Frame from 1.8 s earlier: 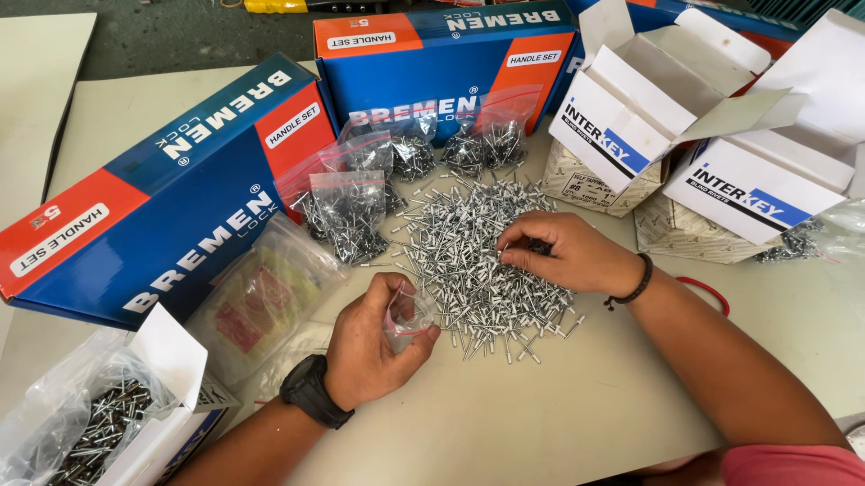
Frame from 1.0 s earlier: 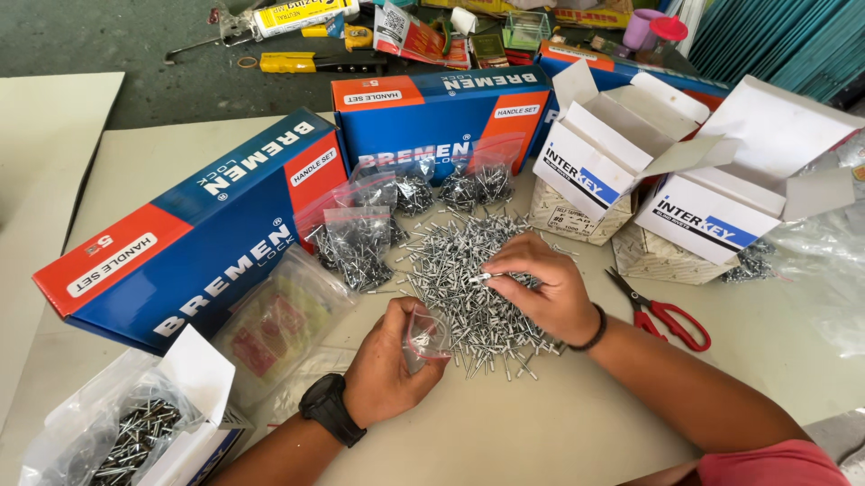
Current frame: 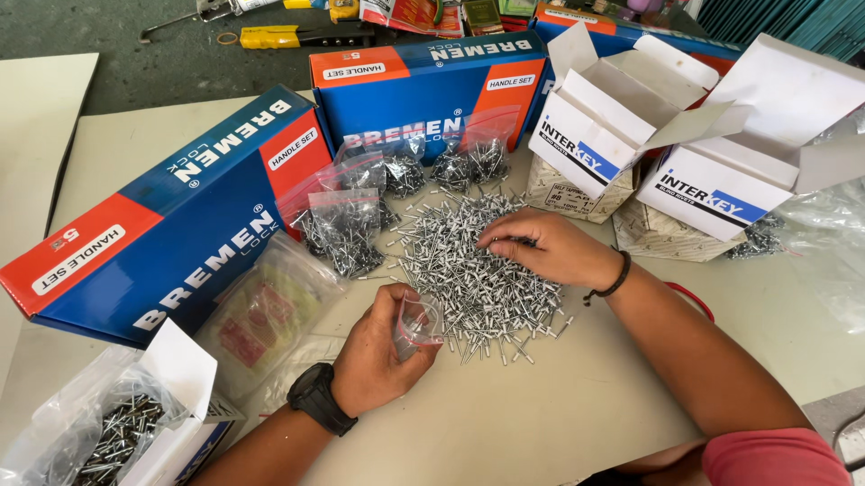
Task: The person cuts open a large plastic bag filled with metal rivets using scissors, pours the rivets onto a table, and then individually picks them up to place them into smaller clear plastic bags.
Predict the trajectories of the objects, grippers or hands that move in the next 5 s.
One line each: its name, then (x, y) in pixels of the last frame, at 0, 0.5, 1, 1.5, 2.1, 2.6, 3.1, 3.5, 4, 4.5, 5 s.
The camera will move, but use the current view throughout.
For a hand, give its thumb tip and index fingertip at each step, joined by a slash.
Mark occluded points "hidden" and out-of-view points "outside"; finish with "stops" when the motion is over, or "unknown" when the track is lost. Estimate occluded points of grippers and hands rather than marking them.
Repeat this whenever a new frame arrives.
right hand: (492, 250)/(477, 245) (463, 278)/(449, 268) (483, 273)/(482, 262) (480, 286)/(476, 265) (493, 253)/(490, 246) (449, 298)/(431, 287) (485, 275)/(480, 273) (474, 275)/(469, 263) (486, 245)/(475, 241) (458, 270)/(443, 255) (484, 258)/(478, 255)

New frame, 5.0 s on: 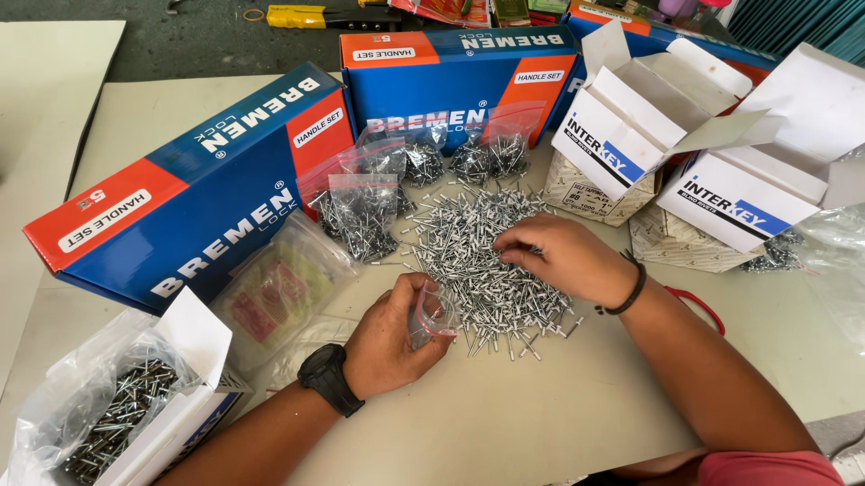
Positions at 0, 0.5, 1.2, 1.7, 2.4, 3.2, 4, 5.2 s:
right hand: (501, 252)/(495, 248) (490, 240)/(481, 231) (505, 264)/(504, 257) (513, 234)/(503, 232) (494, 279)/(497, 275) (465, 288)/(449, 274) (497, 271)/(495, 265) (485, 296)/(481, 271)

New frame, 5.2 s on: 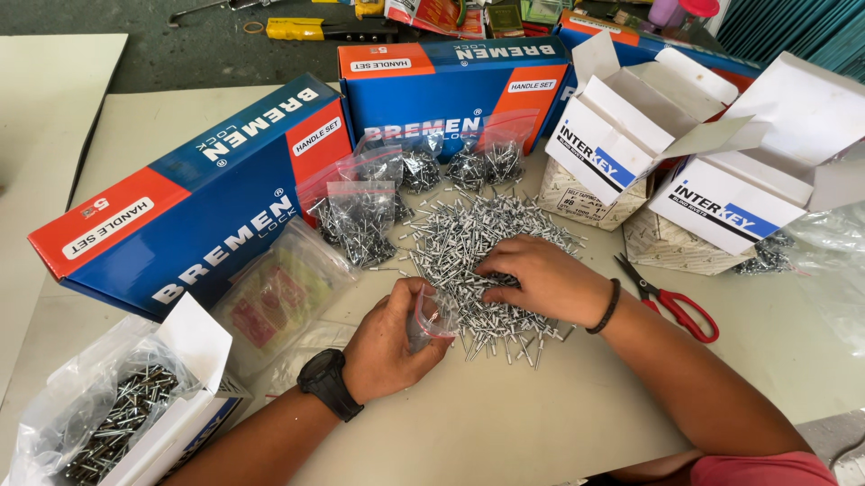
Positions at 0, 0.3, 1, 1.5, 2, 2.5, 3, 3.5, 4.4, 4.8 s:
small clear zip bag: (432, 317) (432, 320) (432, 318) (432, 318) (432, 318) (434, 316) (428, 320) (410, 298) (421, 328) (424, 315)
left hand: (447, 337)/(430, 295) (446, 337)/(431, 297) (446, 337)/(432, 296) (446, 339)/(430, 294) (447, 337)/(431, 295) (445, 339)/(432, 293) (443, 339)/(426, 295) (432, 318)/(414, 274) (424, 348)/(426, 293) (449, 333)/(433, 288)
right hand: (482, 300)/(478, 276) (492, 272)/(486, 267) (457, 305)/(438, 281) (481, 294)/(482, 291) (489, 268)/(484, 266) (460, 285)/(454, 285) (497, 267)/(486, 245) (488, 265)/(486, 261) (483, 302)/(485, 299) (493, 250)/(486, 246)

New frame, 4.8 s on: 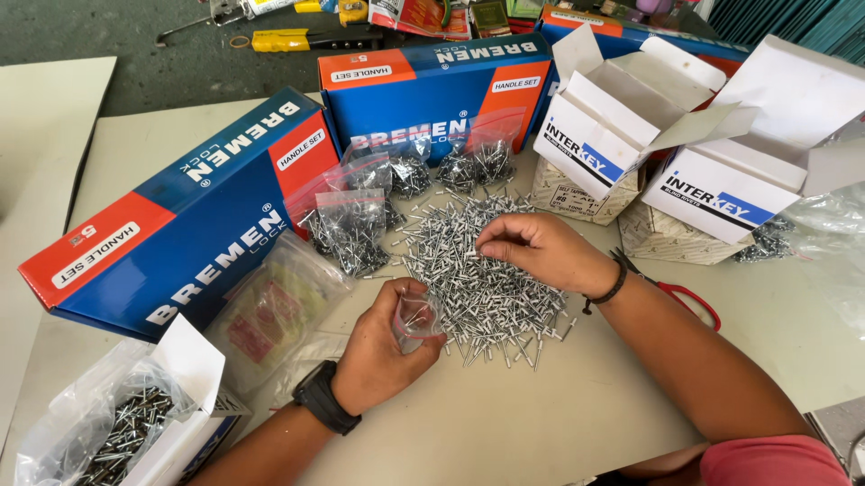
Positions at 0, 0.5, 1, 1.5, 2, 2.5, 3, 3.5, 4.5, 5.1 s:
small clear zip bag: (416, 321) (422, 325) (423, 326) (423, 325) (423, 323) (423, 324) (424, 324) (382, 290) (416, 318) (421, 320)
pinch of silver rivets: hidden hidden hidden hidden (482, 258) (455, 279) (490, 239) (465, 267) hidden hidden
left hand: (442, 338)/(424, 293) (450, 346)/(427, 297) (450, 345)/(426, 297) (448, 342)/(426, 294) (450, 342)/(426, 293) (450, 343)/(426, 294) (450, 344)/(425, 292) (414, 304)/(391, 268) (440, 334)/(408, 288) (443, 336)/(413, 293)
right hand: (484, 252)/(477, 248) (466, 280)/(456, 253) (508, 245)/(500, 242) (509, 240)/(499, 236) (492, 258)/(484, 255) (478, 270)/(473, 270) (511, 241)/(513, 238) (488, 264)/(485, 263) (494, 264)/(494, 259) (449, 312)/(432, 299)

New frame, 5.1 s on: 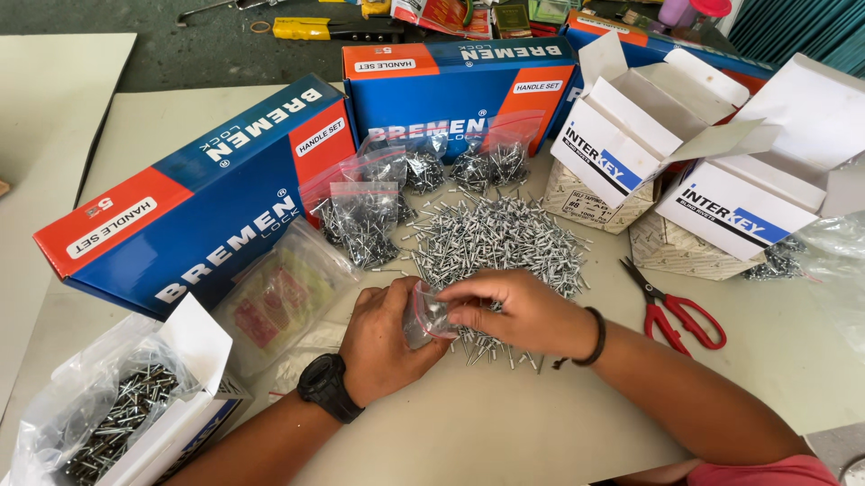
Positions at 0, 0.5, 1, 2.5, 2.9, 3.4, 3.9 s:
right hand: (459, 310)/(442, 295) (493, 267)/(490, 260) (493, 240)/(477, 234) (458, 295)/(443, 270) (484, 276)/(485, 270) (499, 240)/(491, 229) (482, 274)/(475, 249)

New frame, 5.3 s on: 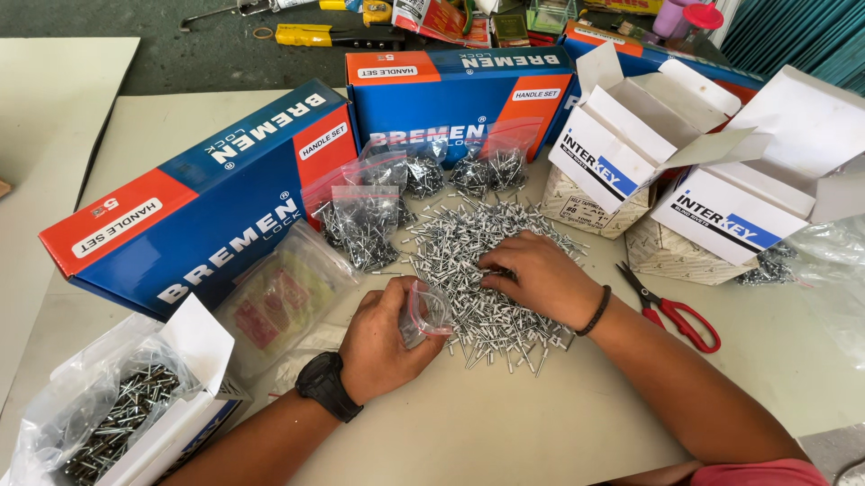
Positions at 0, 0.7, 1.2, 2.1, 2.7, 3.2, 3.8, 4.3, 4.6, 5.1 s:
small clear zip bag: (424, 315) (426, 313) (426, 314) (422, 314) (465, 327) (454, 321) stops
left hand: (445, 331)/(422, 291) (446, 332)/(424, 294) (444, 334)/(424, 293) (443, 331)/(422, 289) (485, 343)/(464, 300) (479, 340)/(457, 296) (474, 327)/(450, 286) (480, 337)/(457, 289) stops
right hand: (481, 287)/(480, 269) (482, 264)/(473, 256) (479, 284)/(480, 273) (504, 273)/(499, 264) (542, 269)/(545, 261) (545, 274)/(541, 253) (552, 264)/(552, 264) (534, 273)/(531, 272) (514, 288)/(504, 274) (535, 279)/(531, 277)

